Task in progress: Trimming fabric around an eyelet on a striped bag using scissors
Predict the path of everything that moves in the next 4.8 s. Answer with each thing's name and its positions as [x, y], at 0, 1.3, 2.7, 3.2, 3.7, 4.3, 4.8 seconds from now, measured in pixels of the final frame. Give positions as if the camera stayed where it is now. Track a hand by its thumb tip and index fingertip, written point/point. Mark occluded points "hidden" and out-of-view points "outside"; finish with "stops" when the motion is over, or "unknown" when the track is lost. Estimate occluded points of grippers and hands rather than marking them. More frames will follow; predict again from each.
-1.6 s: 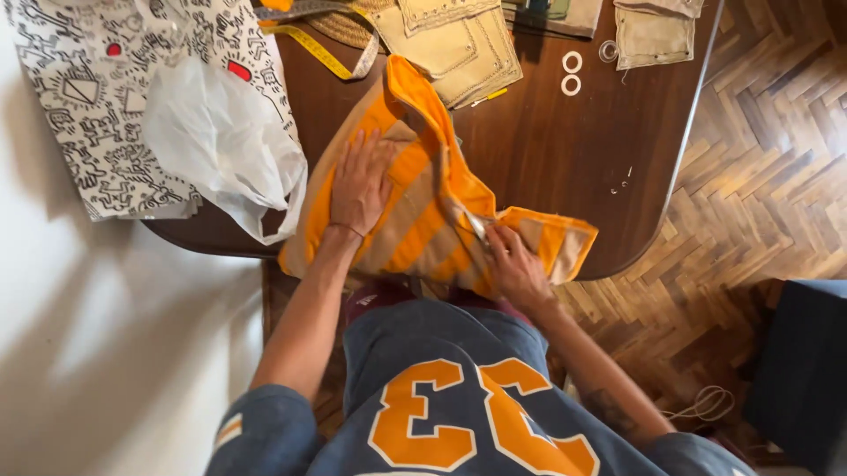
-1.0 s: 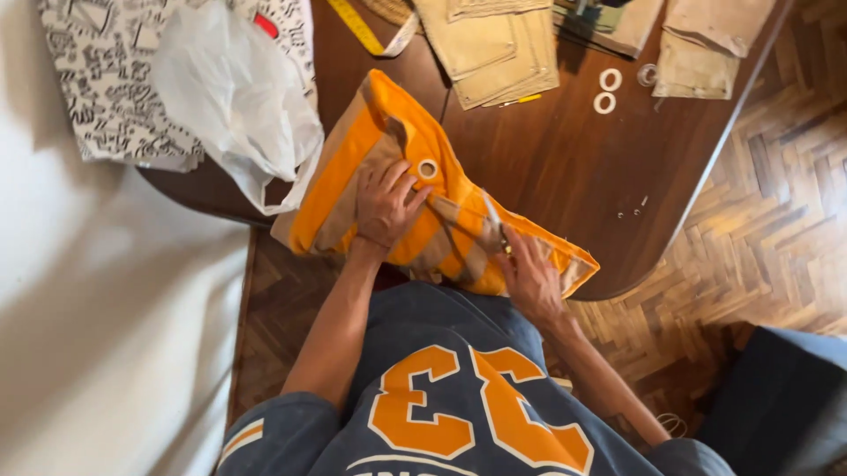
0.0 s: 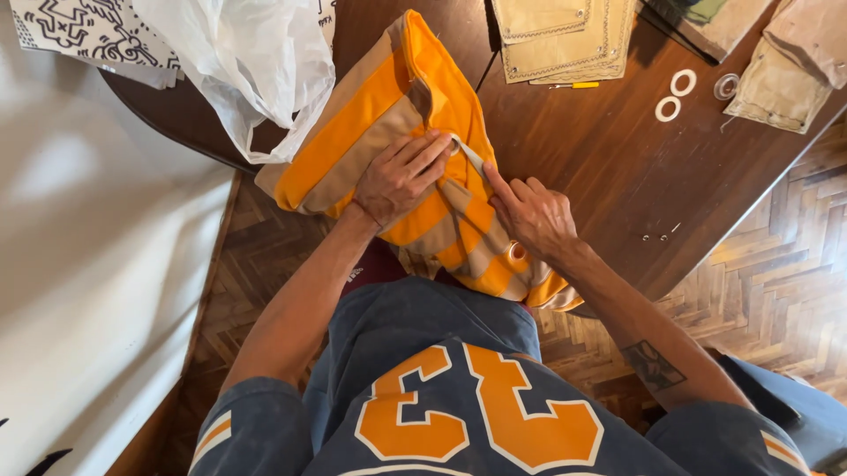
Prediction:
gold-handled scissors: [495, 182] [505, 167] [484, 198] [490, 192] [505, 169] [513, 180] [511, 188]
right hand: [494, 199]/[485, 166] [528, 185]/[487, 157] [488, 221]/[477, 171] [490, 217]/[481, 167] [526, 192]/[491, 164] [532, 211]/[505, 161] [501, 210]/[493, 174]

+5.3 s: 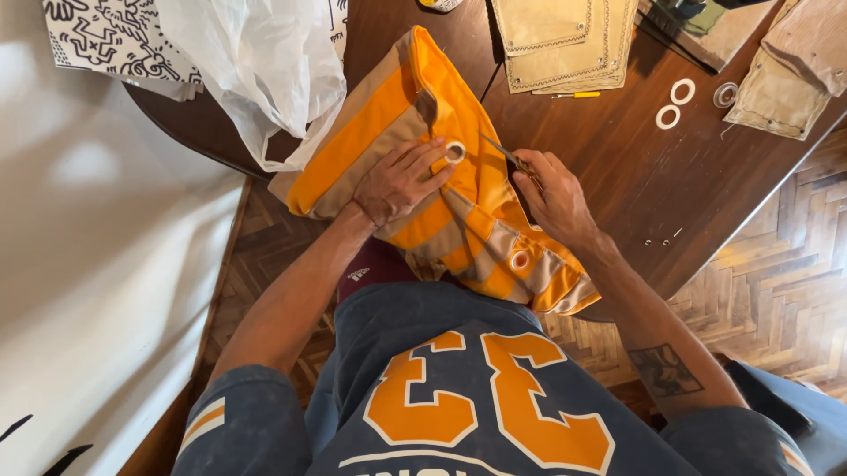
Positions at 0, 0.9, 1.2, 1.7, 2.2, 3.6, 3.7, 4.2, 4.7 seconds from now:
gold-handled scissors: [521, 167] [505, 138] [504, 138] [509, 144] [509, 151] [484, 200] [484, 200] [518, 189] [481, 116]
right hand: [515, 176]/[513, 155] [489, 137]/[522, 145] [488, 137]/[519, 142] [497, 143]/[523, 151] [497, 152]/[525, 159] [478, 178]/[482, 208] [477, 179]/[484, 207] [506, 177]/[517, 202] [476, 142]/[493, 110]

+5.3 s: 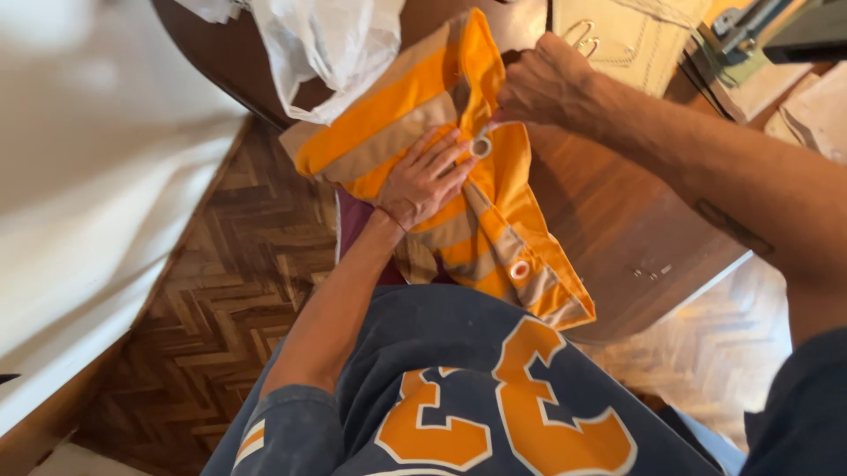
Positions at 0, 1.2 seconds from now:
orange and tan striped bag: [450, 178] [462, 196]
gold-handled scissors: [513, 104] [600, 164]
left hand: [468, 174]/[477, 156] [500, 142]/[489, 136]
right hand: [482, 131]/[536, 102] [498, 167]/[503, 170]

